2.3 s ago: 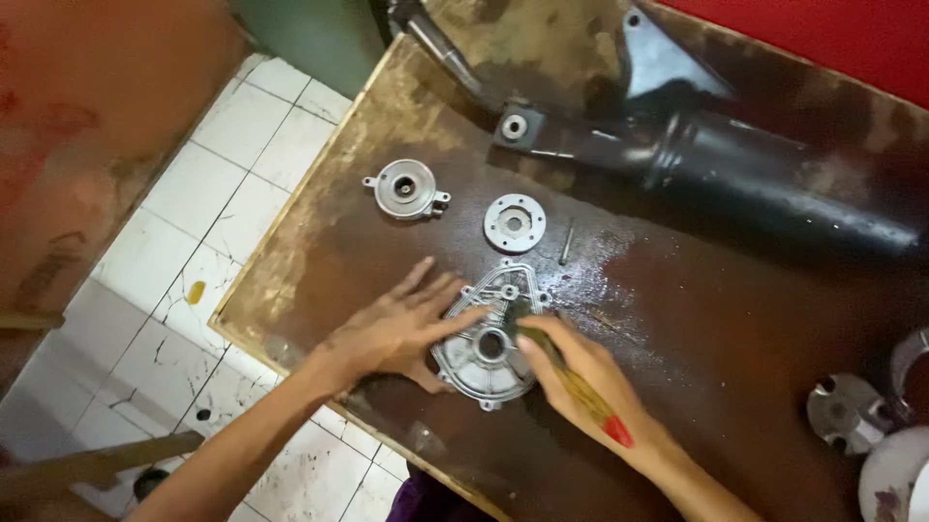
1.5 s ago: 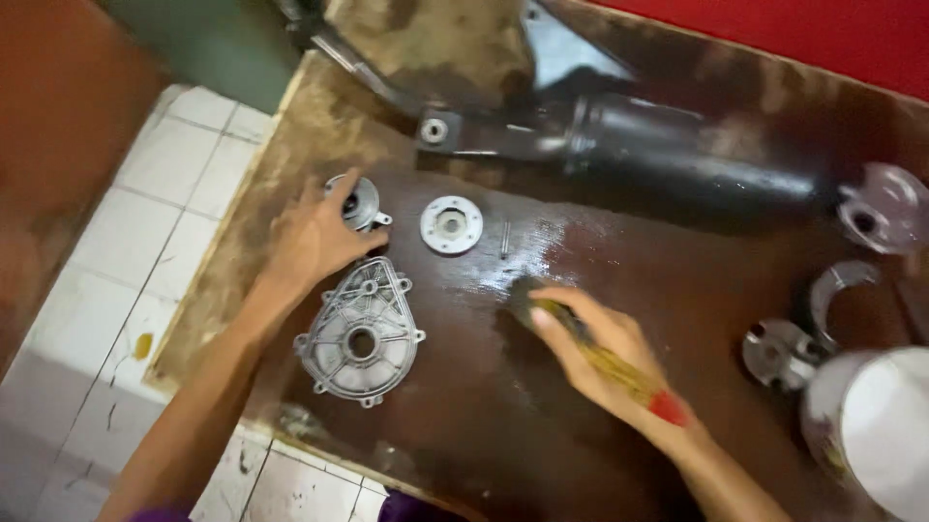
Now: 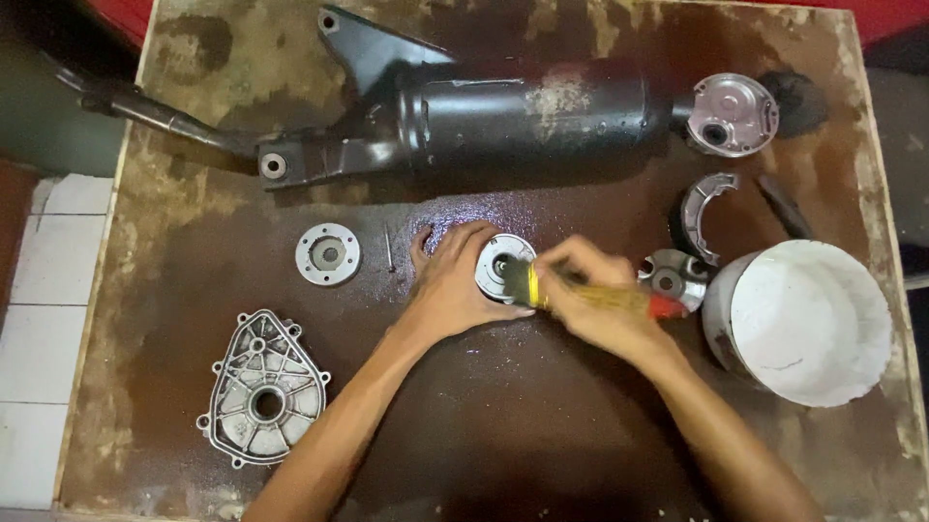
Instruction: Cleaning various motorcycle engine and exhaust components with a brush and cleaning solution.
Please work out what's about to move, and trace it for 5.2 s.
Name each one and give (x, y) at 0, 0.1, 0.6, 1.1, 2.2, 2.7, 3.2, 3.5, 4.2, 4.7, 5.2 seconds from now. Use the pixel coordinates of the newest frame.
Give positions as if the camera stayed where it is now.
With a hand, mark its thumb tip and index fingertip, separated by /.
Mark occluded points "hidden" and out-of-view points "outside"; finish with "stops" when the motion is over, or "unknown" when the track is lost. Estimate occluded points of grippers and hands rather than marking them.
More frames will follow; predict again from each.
paintbrush with yellow ferrule and red-tipped handle: (592, 296) (598, 281) (607, 289) (603, 317) (604, 306) (600, 316) (596, 317) (593, 316) (597, 321) (591, 315) (603, 306)
left hand: (524, 327)/(492, 231) (522, 330)/(494, 231) (525, 319)/(491, 230) (520, 317)/(490, 233) (525, 312)/(493, 232) (512, 313)/(488, 224) (512, 311)/(488, 222) (522, 313)/(482, 229) (518, 320)/(485, 230) (507, 317)/(488, 225) (523, 311)/(482, 231)
right hand: (540, 271)/(545, 265) (553, 249)/(559, 248) (564, 251)/(568, 244) (553, 290)/(558, 290) (568, 267)/(569, 269) (564, 280)/(563, 282) (556, 283)/(559, 283) (553, 281)/(553, 279) (558, 290)/(559, 288) (553, 285)/(555, 286) (563, 272)/(563, 274)

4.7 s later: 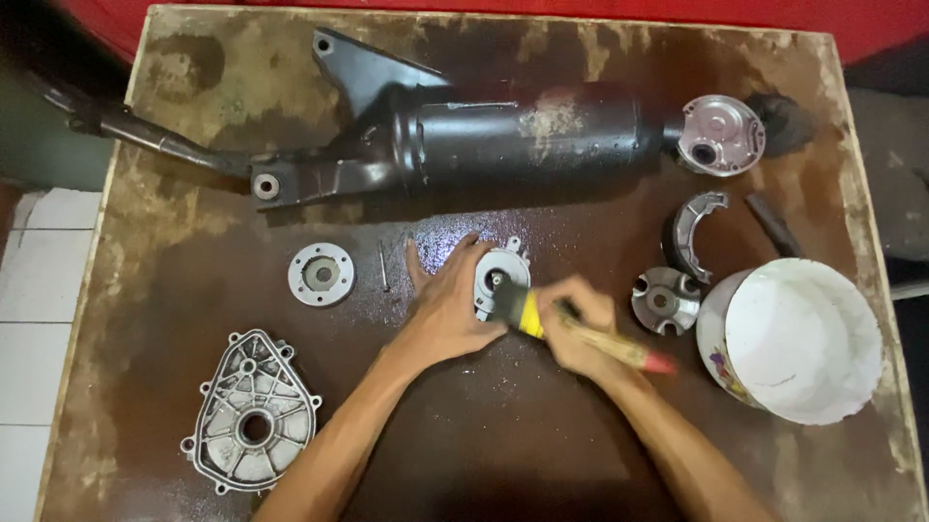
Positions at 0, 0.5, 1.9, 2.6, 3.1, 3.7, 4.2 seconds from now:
right hand: (545, 302)/(547, 304) (555, 289)/(555, 291) (544, 303)/(546, 304) (545, 300)/(547, 304) (556, 285)/(555, 285) (536, 313)/(537, 309) (543, 300)/(544, 302)

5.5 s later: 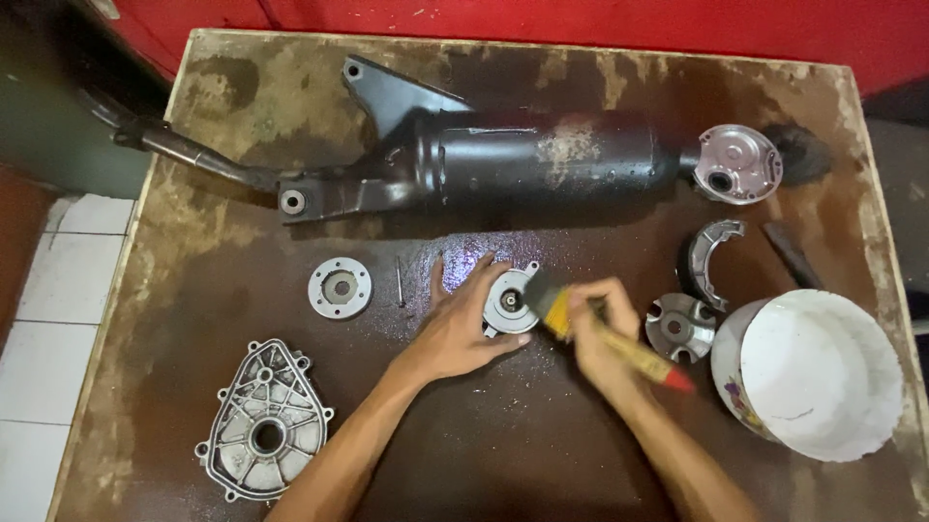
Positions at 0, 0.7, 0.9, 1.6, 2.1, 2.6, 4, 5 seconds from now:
paintbrush with yellow ferrule and red-tipped handle: (607, 336) (612, 328) (610, 339) (613, 330) (620, 332) (622, 330) (610, 337) (612, 318)
left hand: (526, 347)/(501, 264) (530, 347)/(503, 263) (529, 348)/(500, 264) (527, 353)/(502, 265) (541, 365)/(494, 274) (528, 371)/(518, 273) (451, 251)/(525, 262) (486, 265)/(532, 256)
right hand: (576, 297)/(576, 296) (578, 290)/(578, 288) (568, 305)/(569, 305) (574, 294)/(573, 294) (583, 298)/(582, 296) (585, 293)/(582, 294) (570, 299)/(569, 296) (560, 290)/(561, 277)

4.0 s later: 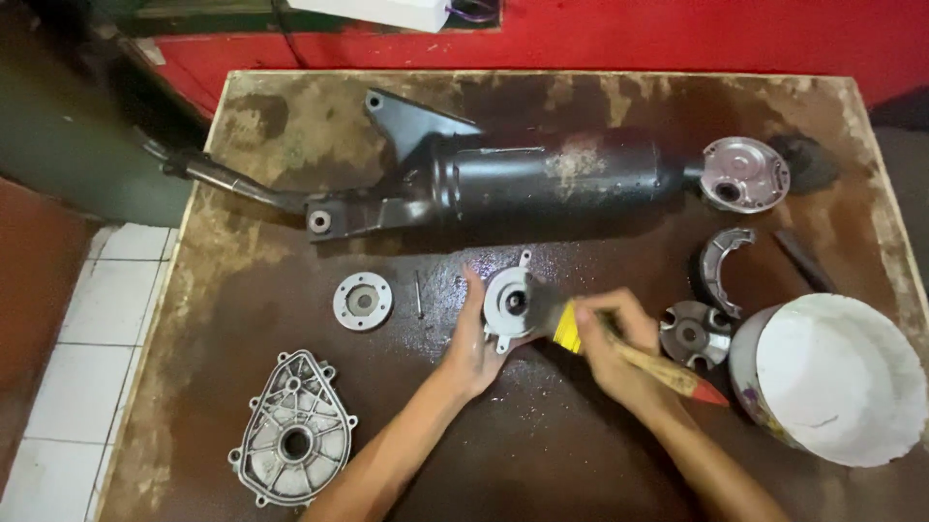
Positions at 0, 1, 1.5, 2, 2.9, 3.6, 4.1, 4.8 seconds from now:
paintbrush with yellow ferrule and red-tipped handle: (624, 351) (623, 331) (627, 326) (621, 329) (909, 398) (764, 387) (616, 370) (605, 338)
small round silver housing with mounting tabs: (512, 302) (530, 316) (527, 312) (529, 310) (519, 311) (523, 310) (520, 313) (536, 318)
left hand: (466, 269)/(538, 278) (499, 282)/(545, 272) (498, 279)/(539, 266) (499, 281)/(536, 266) (483, 277)/(526, 274) (485, 278)/(535, 285) (486, 284)/(535, 300) (499, 288)/(532, 279)
right hand: (582, 314)/(582, 311) (571, 304)/(571, 291) (572, 295)/(573, 288) (569, 295)/(570, 288) (821, 323)/(824, 320) (680, 331)/(688, 321) (562, 322)/(566, 311) (540, 311)/(543, 300)

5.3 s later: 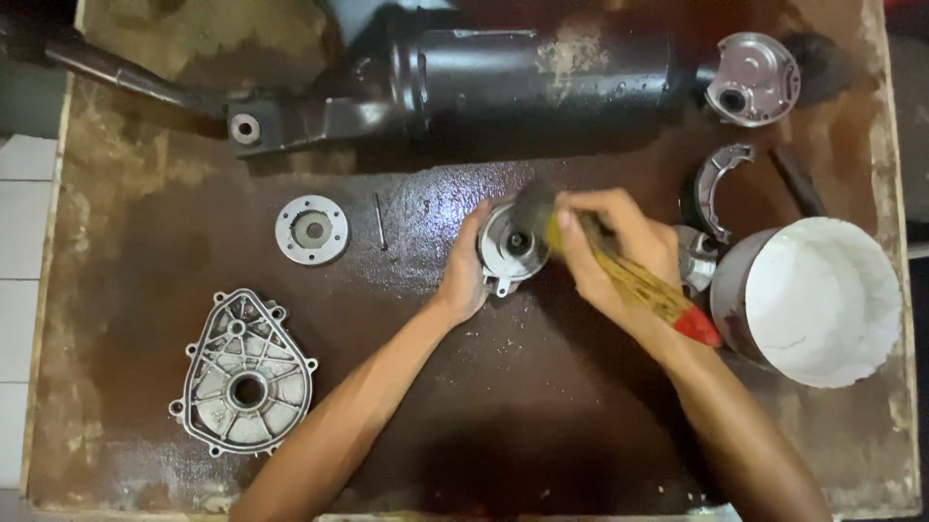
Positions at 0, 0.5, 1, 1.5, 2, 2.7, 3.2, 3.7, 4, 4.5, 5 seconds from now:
paintbrush with yellow ferrule and red-tipped handle: (615, 270) (631, 270) (640, 275) (643, 269) (621, 266) (605, 304) (616, 310) (607, 300) (610, 282) (621, 271) (608, 304)
right hand: (544, 240)/(546, 226) (557, 247)/(556, 237) (566, 243)/(568, 232) (568, 244)/(573, 231) (546, 239)/(547, 222) (549, 260)/(544, 242) (555, 264)/(554, 249) (539, 255)/(535, 237) (535, 251)/(531, 234) (545, 239)/(539, 225) (541, 254)/(536, 242)

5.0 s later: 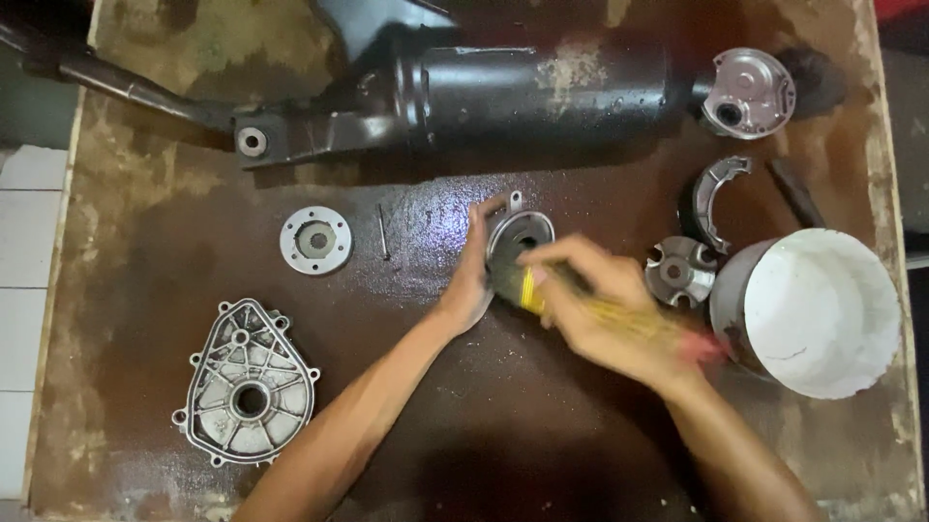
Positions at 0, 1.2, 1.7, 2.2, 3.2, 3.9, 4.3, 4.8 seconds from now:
paintbrush with yellow ferrule and red-tipped handle: (607, 315) (626, 282) (621, 281) (612, 303) (626, 305) (634, 295) (626, 312) (612, 322)
small round silver housing with mounting tabs: (520, 246) (532, 247) (524, 247) (523, 246) (520, 249) (496, 246) stops
left hand: (470, 213)/(512, 197) (485, 221)/(511, 205) (476, 219)/(503, 212) (466, 222)/(502, 214) (479, 216)/(495, 203) (453, 205)/(513, 211) (451, 212)/(502, 211) (453, 211)/(504, 209)
right hand: (541, 265)/(536, 253) (560, 240)/(554, 228) (548, 250)/(538, 236) (543, 263)/(531, 255) (568, 261)/(582, 248) (568, 256)/(578, 248) (562, 275)/(567, 267) (551, 283)/(559, 276)

